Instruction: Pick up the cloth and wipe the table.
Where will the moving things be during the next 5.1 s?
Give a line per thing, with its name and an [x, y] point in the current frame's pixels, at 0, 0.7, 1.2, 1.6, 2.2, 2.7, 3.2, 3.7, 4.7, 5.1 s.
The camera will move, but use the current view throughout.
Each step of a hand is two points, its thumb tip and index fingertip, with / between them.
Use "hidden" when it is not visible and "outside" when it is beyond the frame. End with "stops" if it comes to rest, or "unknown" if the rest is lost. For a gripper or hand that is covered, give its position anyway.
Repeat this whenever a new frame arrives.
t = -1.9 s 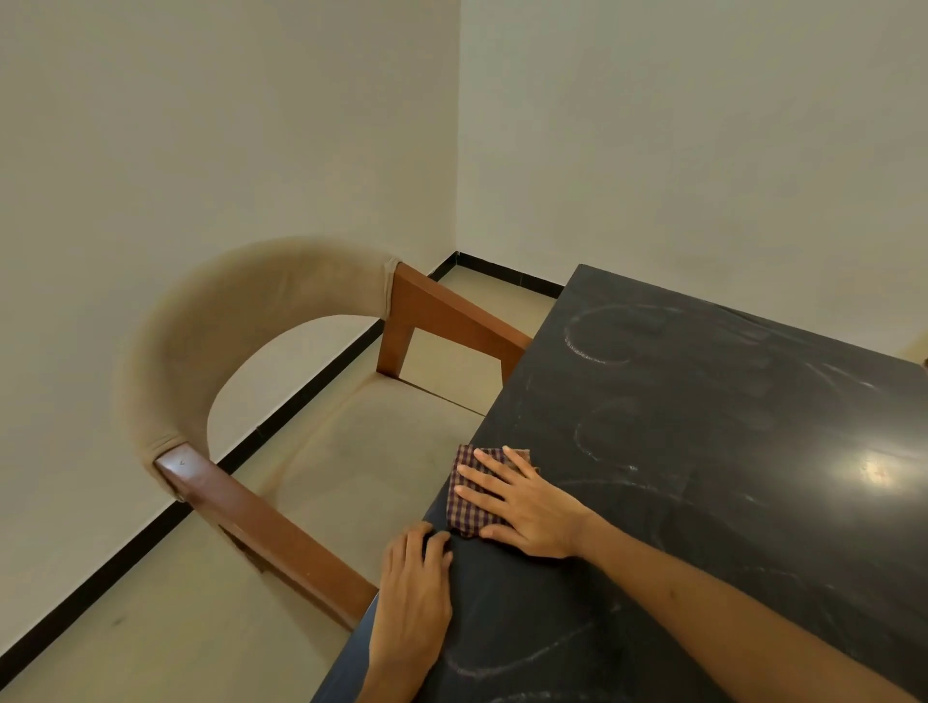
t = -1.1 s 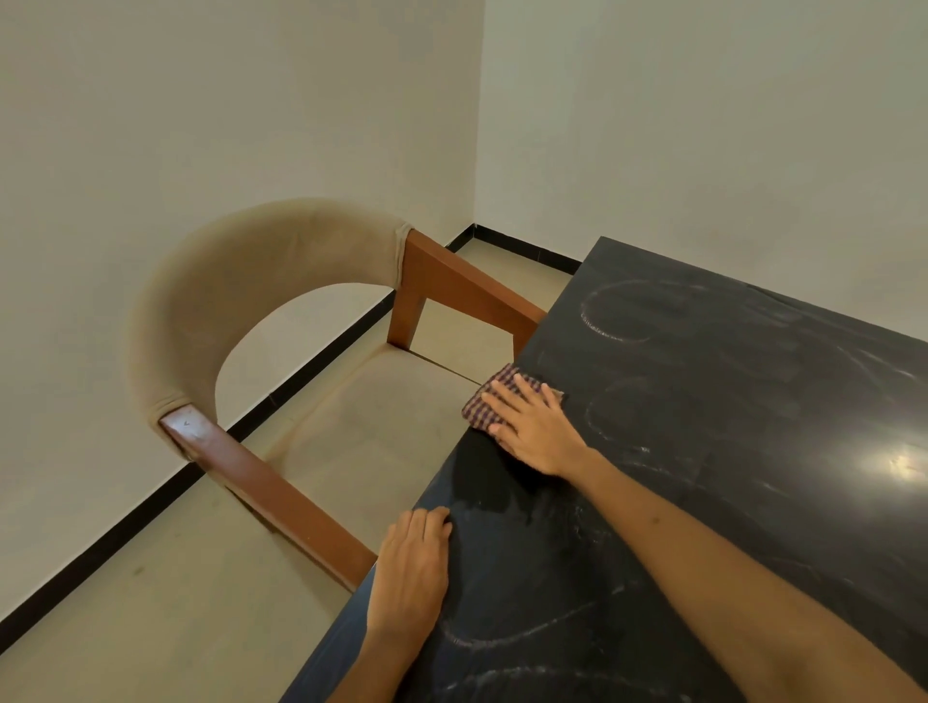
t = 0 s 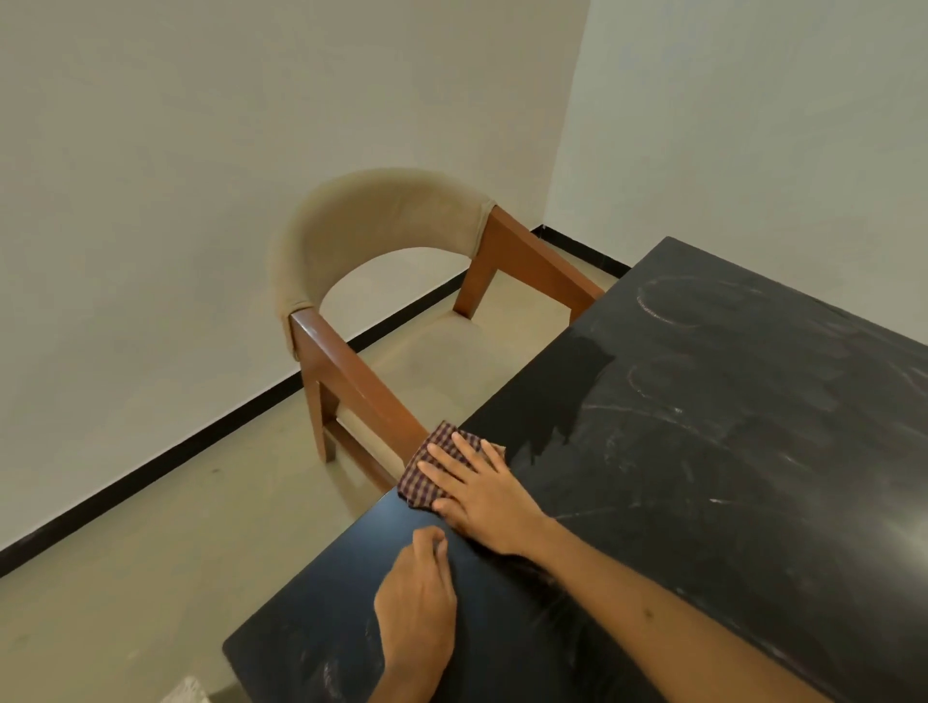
checkered cloth: [445, 467] [385, 517] [453, 467] [282, 620] [243, 649] outside [345, 677] [416, 606] [588, 487] [523, 559]
left hand: [437, 536]/[439, 544] [422, 591]/[415, 588] [361, 664]/[365, 668] outside outside outside outside outside outside [665, 684]/outside
right hand: [437, 503]/[426, 471] [380, 561]/[370, 520] [425, 489]/[432, 448] [261, 680]/[256, 620] outside/[232, 644] outside outside/[295, 693] [403, 668]/[392, 598] [571, 517]/[564, 472] [523, 605]/[494, 563]

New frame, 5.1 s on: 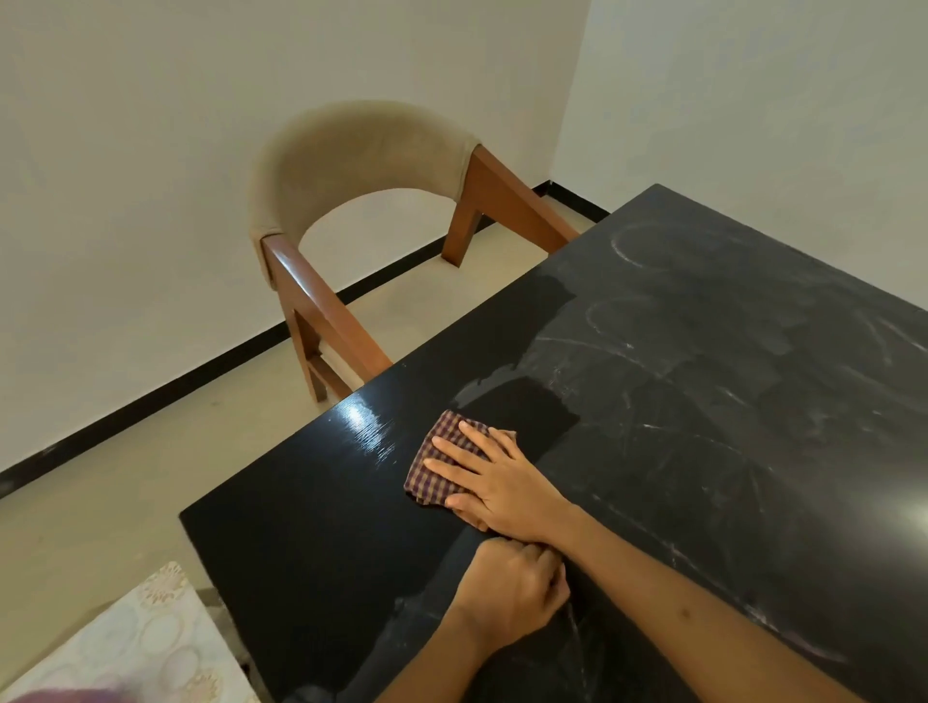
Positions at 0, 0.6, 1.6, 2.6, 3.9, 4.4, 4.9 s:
checkered cloth: [454, 459] [535, 355] [575, 344] [604, 444] [582, 426] [434, 568] [432, 587]
left hand: [561, 563]/[544, 585] [578, 508]/[560, 523] [605, 483]/[591, 496] [604, 501]/[593, 518] [578, 601]/[569, 633] outside outside
right hand: [448, 496]/[428, 462] [520, 373]/[516, 348] [568, 365]/[556, 340] [602, 477]/[580, 441] [564, 450]/[561, 412] [429, 625]/[416, 572] [407, 640]/[412, 576]

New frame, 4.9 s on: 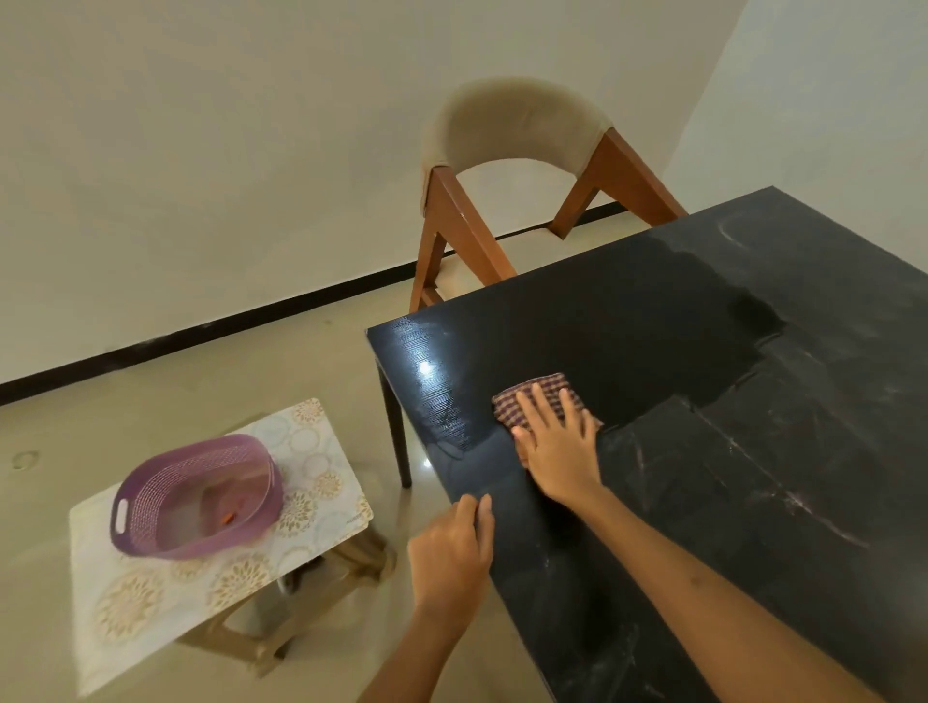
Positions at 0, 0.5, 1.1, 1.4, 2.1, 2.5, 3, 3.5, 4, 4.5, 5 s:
checkered cloth: [539, 407] [457, 458] [550, 459] [563, 461] [661, 486] [591, 490] [718, 391] [704, 426] [744, 395] [772, 338] [736, 423]
left hand: [484, 500]/[475, 534] [436, 491]/[439, 522] [481, 477]/[474, 513] [497, 476]/[490, 509] [544, 488]/[537, 518] [594, 507]/[597, 514] [706, 536]/[690, 569] [768, 504]/[753, 529] [791, 490]/[767, 516] [798, 486]/[773, 517] [806, 491]/[777, 513]
right hand: [519, 431]/[522, 403] [437, 506]/[438, 454] [533, 496]/[532, 456] [541, 494]/[544, 459] [642, 508]/[641, 467] [573, 536]/[567, 495] [699, 402]/[700, 375] [700, 456]/[679, 420] [730, 416]/[719, 384] [759, 349]/[754, 326] [734, 453]/[710, 423]

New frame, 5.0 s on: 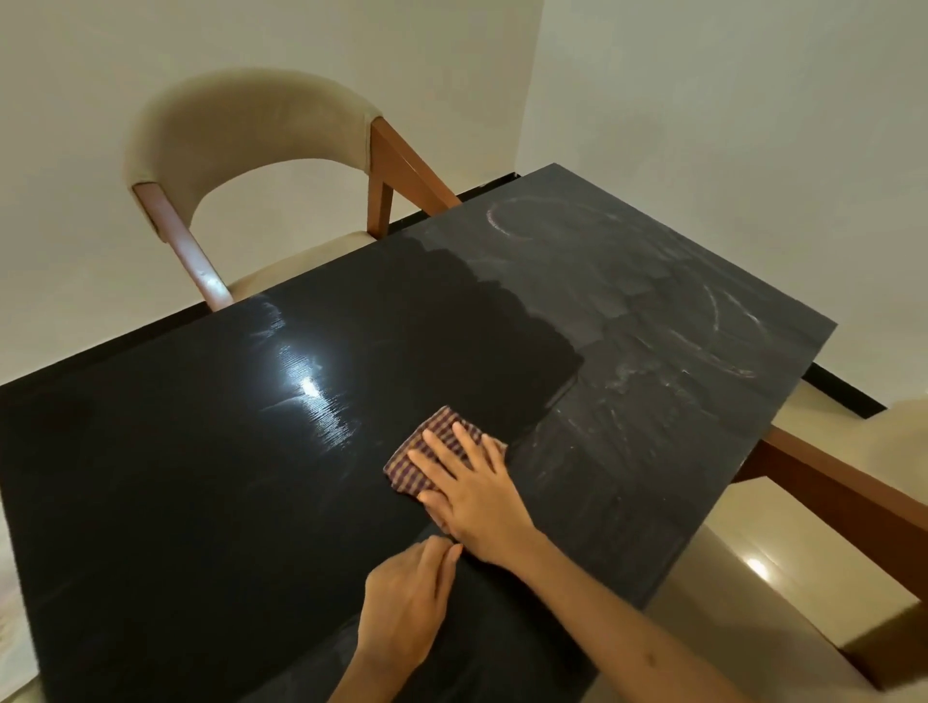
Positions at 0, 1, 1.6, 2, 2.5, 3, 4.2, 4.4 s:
checkered cloth: [438, 452] [491, 497] [584, 448] [562, 522] [636, 481] [639, 529] [305, 634] [339, 610]
left hand: [455, 540]/[452, 563] [451, 551]/[446, 559] [446, 546]/[441, 559] [447, 550]/[442, 560] [446, 547]/[441, 557] [448, 552]/[442, 558] outside outside
right hand: [427, 492]/[416, 455] [481, 539]/[469, 494] [563, 468]/[568, 432] [551, 559]/[542, 506] [622, 503]/[622, 461] [633, 564]/[620, 514] outside/[287, 644] [318, 671]/[319, 604]

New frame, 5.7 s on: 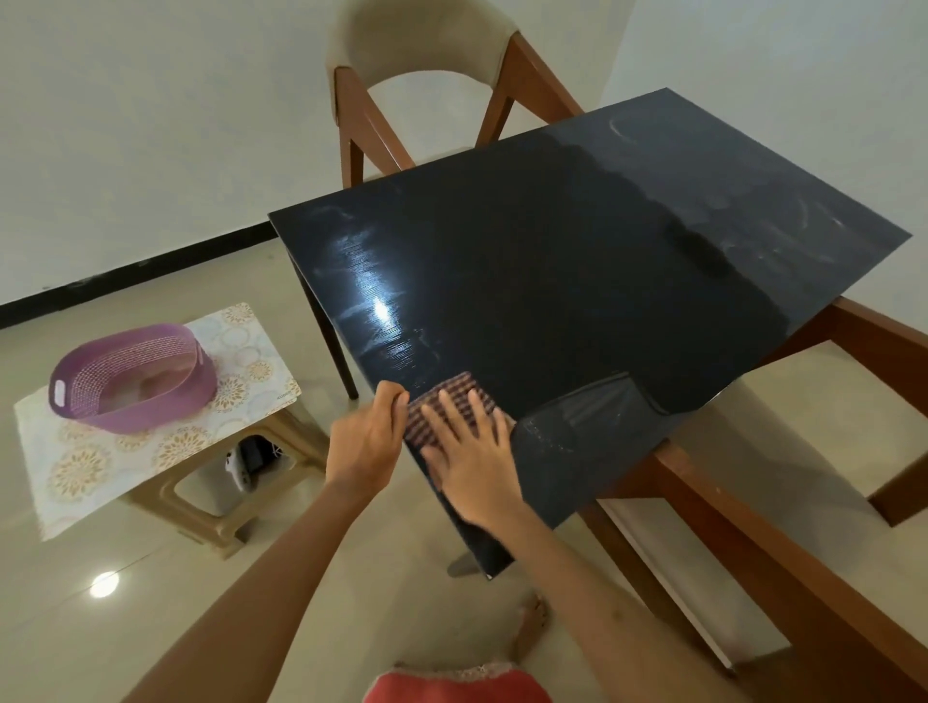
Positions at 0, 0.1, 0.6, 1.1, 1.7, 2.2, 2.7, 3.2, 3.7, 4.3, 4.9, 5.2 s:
checkered cloth: [452, 413] [450, 455] [496, 495] [651, 372] [580, 469] [690, 380] [774, 357] [903, 407] outside outside outside outside
left hand: [402, 395]/[396, 402] [414, 390]/[407, 397] [460, 388]/[450, 396] [450, 398]/[440, 408] [562, 395]/[554, 402] [640, 377]/[633, 385] [719, 347]/[714, 355] [835, 375]/[823, 361] [835, 402]/[823, 409] outside outside outside
right hand: [429, 449]/[431, 413] [426, 500]/[426, 456] [475, 533]/[473, 490] [630, 382]/[641, 354] [565, 505]/[557, 464] [678, 402]/[682, 368] [767, 366]/[793, 358] outside/[907, 384] outside outside outside outside

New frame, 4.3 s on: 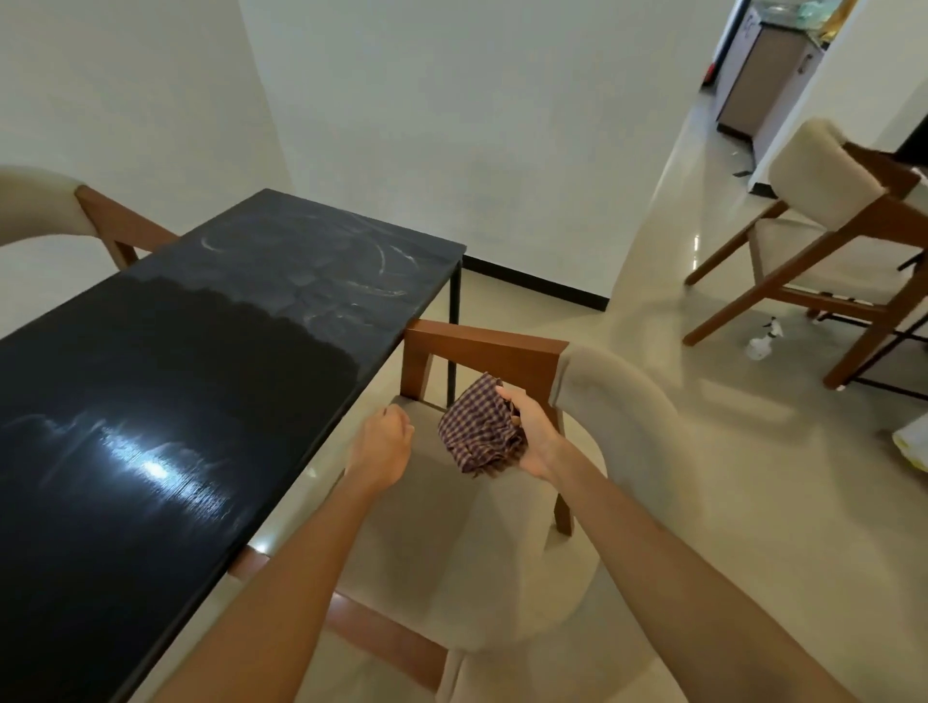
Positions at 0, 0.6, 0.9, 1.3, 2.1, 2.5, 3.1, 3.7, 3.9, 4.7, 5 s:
checkered cloth: [480, 428] [519, 411] [532, 379] [542, 347] [514, 284] [476, 244] [371, 203] [249, 214] [227, 222] [191, 267] [188, 275]
left hand: [405, 417]/[405, 417] [448, 389]/[445, 390] [469, 377]/[463, 379] [496, 355]/[484, 360] [474, 299]/[475, 307] [441, 267]/[439, 279] [355, 231]/[352, 243] [273, 254]/[269, 258] [258, 256]/[252, 259] [233, 274]/[231, 278] [232, 273]/[231, 279]
right hand: [498, 390]/[485, 406] [536, 377]/[523, 394] [543, 345]/[528, 363] [550, 316]/[534, 334] [521, 261]/[508, 274] [478, 221]/[468, 240] [365, 183]/[360, 200] [236, 200]/[241, 216] [211, 214]/[214, 223] [200, 267]/[174, 276] [204, 276]/[177, 286]

